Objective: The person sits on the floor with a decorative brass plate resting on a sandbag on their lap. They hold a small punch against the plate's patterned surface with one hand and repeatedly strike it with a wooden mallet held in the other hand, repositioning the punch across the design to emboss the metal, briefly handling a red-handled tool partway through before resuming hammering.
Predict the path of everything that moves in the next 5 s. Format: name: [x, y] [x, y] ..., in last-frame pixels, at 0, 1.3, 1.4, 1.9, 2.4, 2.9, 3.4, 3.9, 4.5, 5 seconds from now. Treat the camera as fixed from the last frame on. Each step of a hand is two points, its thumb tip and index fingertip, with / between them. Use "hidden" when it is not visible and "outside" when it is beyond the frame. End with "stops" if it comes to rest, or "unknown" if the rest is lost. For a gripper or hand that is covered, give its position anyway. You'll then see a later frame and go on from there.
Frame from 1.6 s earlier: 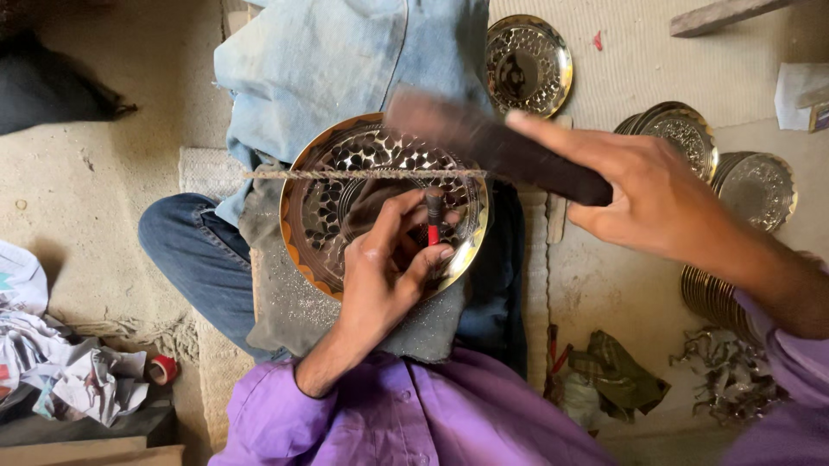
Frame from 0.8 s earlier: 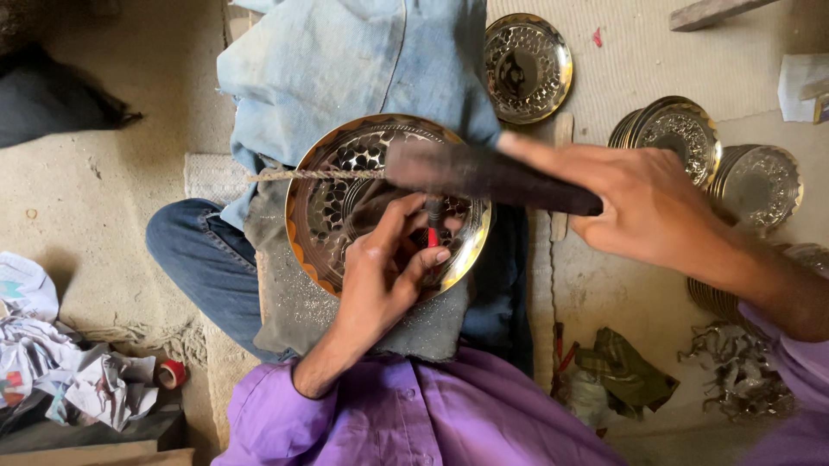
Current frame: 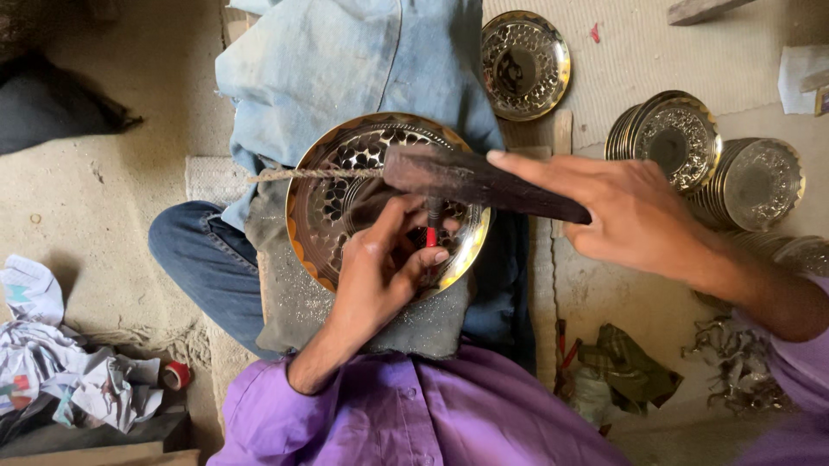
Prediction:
dark wooden mallet: [490, 183] [515, 182] [523, 163] [497, 201] [523, 174] [487, 221] [496, 225] [529, 217] [519, 242] [531, 257]
metal punch with red band: [431, 227] [436, 243] [433, 242] [422, 247] [411, 256] [397, 264] [393, 275] [400, 293] [389, 314] [384, 322]
left hand: [442, 253]/[428, 198] [440, 276]/[435, 218] [442, 273]/[436, 214] [418, 285]/[421, 223] [402, 283]/[418, 221] [387, 295]/[404, 234] [385, 311]/[398, 245] [382, 321]/[406, 264] [379, 347]/[402, 285] [373, 353]/[397, 294]
right hand: [579, 218]/[501, 155] [581, 240]/[539, 139] [575, 242]/[543, 134] [569, 254]/[517, 165] [547, 271]/[543, 140] [540, 285]/[526, 161] [537, 295]/[518, 182] [538, 310]/[542, 187] [530, 336]/[532, 213] [521, 356]/[542, 230]

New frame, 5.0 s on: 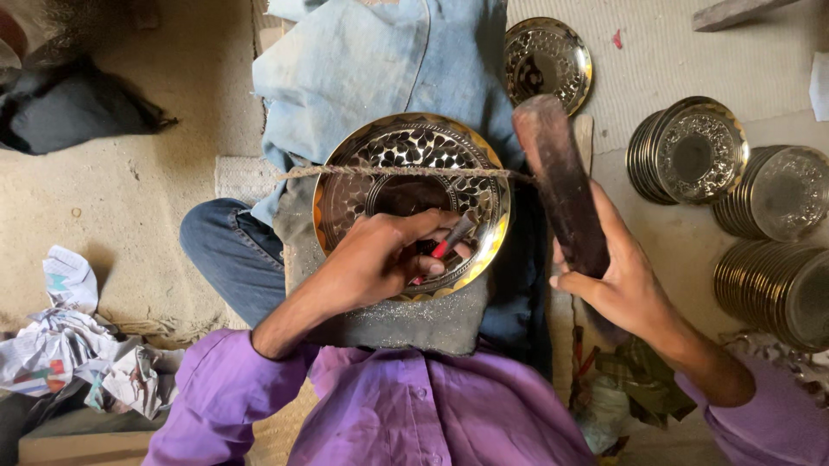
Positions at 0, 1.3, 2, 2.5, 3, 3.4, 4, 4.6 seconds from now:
dark wooden mallet: [566, 197] [532, 227] [524, 229] [491, 237] [505, 232] [471, 250] stops
metal punch with red band: [448, 242] [413, 246] [385, 235] [383, 239] [386, 237] [376, 244] [365, 243] [348, 241]
left hand: [438, 267]/[460, 218] [384, 266]/[427, 225] [356, 257]/[398, 210] [359, 261]/[395, 219] [363, 257]/[400, 218] [358, 268]/[387, 228] [340, 263]/[376, 229] [322, 259]/[363, 225]
right hand: [555, 280]/[576, 174] [526, 291]/[545, 207] [488, 293]/[528, 201] [485, 305]/[504, 224] [482, 299]/[519, 223] [477, 309]/[495, 235] [470, 310]/[486, 243] [438, 310]/[479, 228]

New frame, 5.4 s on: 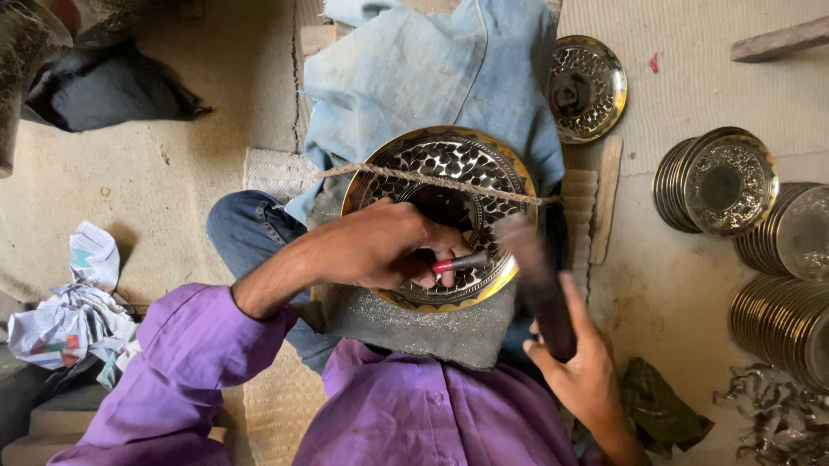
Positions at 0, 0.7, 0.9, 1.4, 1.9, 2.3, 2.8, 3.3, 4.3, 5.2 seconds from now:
dark wooden mallet: [538, 287] [528, 297] [623, 317] [668, 339] [668, 350] [640, 341] [678, 335] [615, 334] [610, 317] [583, 313]
metal punch with red band: [456, 263] [440, 270] [465, 236] [542, 333] [566, 360] [539, 356] [525, 349] [520, 356] [490, 342] [478, 313]
left hand: [427, 278]/[468, 259] [423, 277]/[455, 277] [455, 258]/[486, 214] [496, 345]/[559, 315] [518, 368]/[591, 344] [517, 375]/[556, 337] [496, 370]/[540, 325] [490, 367]/[547, 337] [463, 356]/[511, 322] [420, 317]/[502, 297]
right hand: [530, 346]/[567, 276] [519, 347]/[555, 293] [552, 333]/[600, 319] [614, 374]/[680, 335] [692, 401]/[733, 357] [675, 395]/[695, 338] [652, 405]/[690, 327] [658, 384]/[661, 320] [622, 372]/[646, 315] [599, 363]/[633, 310]

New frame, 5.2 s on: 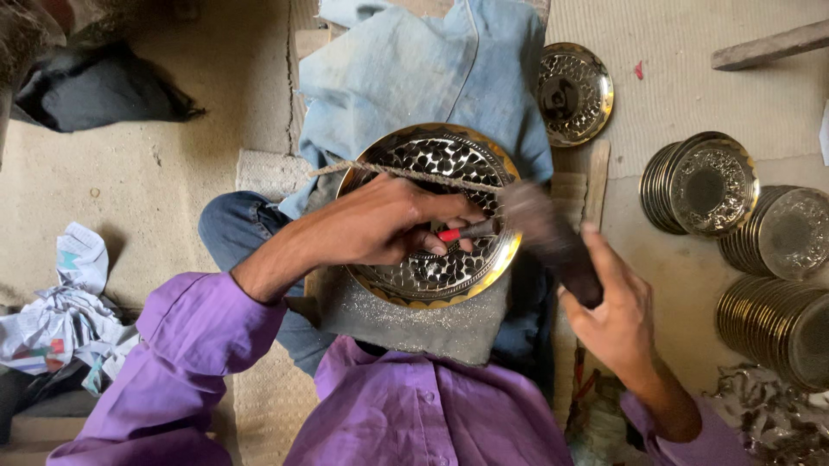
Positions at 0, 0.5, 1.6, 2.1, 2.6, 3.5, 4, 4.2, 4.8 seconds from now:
dark wooden mallet: [554, 243] [598, 228] [514, 234] [568, 299] [631, 313] [660, 226] [800, 142] [664, 175] [693, 140]
metal punch with red band: [464, 232] [467, 216] [435, 200] [426, 272] [443, 355] [577, 231] [563, 229] [574, 228] [571, 240]
patterned brass plate: [430, 215] [430, 215] [430, 215] [432, 259] [441, 279] [470, 221] stops
left hand: [415, 240]/[483, 214] [421, 224]/[485, 197] [396, 205]/[454, 184] [423, 295]/[432, 251] [443, 375]/[448, 330] [590, 267]/[579, 197] [569, 264]/[561, 199] [582, 258]/[579, 190] [579, 271]/[575, 213]
right hand: [570, 289]/[594, 232] [554, 277]/[592, 220] [531, 268]/[545, 227] [517, 340]/[594, 294] [546, 349]/[591, 317] [604, 276]/[631, 248] [719, 231]/[794, 134] [698, 239]/[705, 152] [716, 237]/[728, 108]

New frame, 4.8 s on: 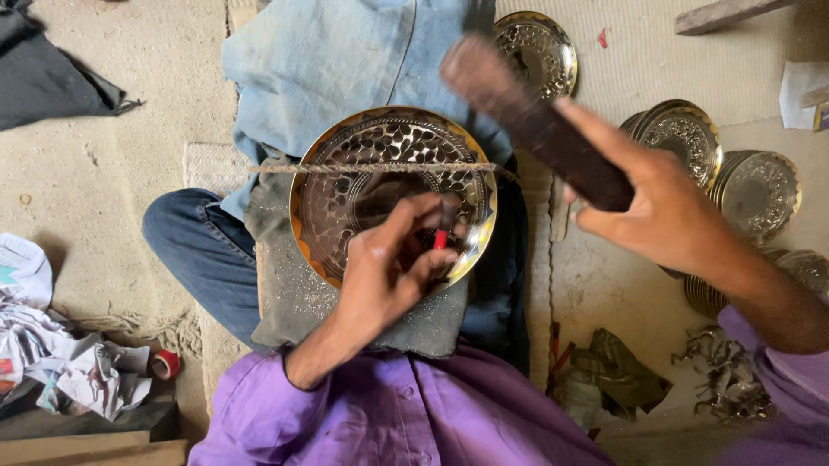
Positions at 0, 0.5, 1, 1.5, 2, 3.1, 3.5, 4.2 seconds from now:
dark wooden mallet: [544, 129] [512, 185] [516, 164] [537, 150] [517, 168] [497, 208] [489, 216] [493, 219]
metal punch with red band: [443, 228] [440, 229] [429, 235] [434, 238] [433, 239] [427, 249] [416, 257] [411, 263]
left hand: [453, 255]/[445, 203] [448, 257]/[437, 199] [438, 263]/[429, 204] [436, 265]/[439, 207] [440, 266]/[437, 207] [420, 273]/[434, 215] [412, 289]/[422, 224] [404, 287]/[426, 230]
right hand: [574, 215]/[563, 101] [588, 223]/[530, 160] [568, 235]/[537, 129] [571, 229]/[550, 129] [574, 240]/[546, 146] [553, 262]/[545, 146] [548, 276]/[532, 165] [553, 276]/[526, 191]

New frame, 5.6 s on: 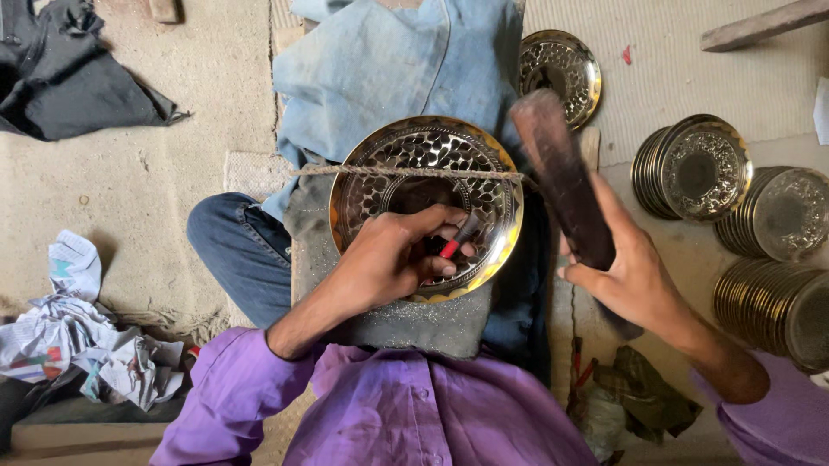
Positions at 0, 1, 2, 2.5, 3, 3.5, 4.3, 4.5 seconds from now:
dark wooden mallet: [567, 192] [540, 219] [523, 240] [512, 239] [514, 214] [521, 217] [473, 237] [473, 237]
metal punch with red band: [457, 241] [451, 243] [438, 238] [425, 229] [408, 210] [396, 201] [383, 201] [379, 198]
left hand: [443, 267]/[464, 220] [424, 264]/[464, 221] [398, 263]/[450, 224] [399, 248]/[438, 209] [390, 233]/[420, 190] [374, 223]/[410, 184] [354, 219]/[397, 187] [347, 216]/[392, 184]
right hand: [564, 270]/[586, 160] [558, 280]/[564, 191] [543, 288]/[541, 224] [523, 293]/[542, 219] [498, 278]/[532, 201] [483, 273]/[522, 203] [472, 289]/[505, 228] [467, 291]/[501, 226]

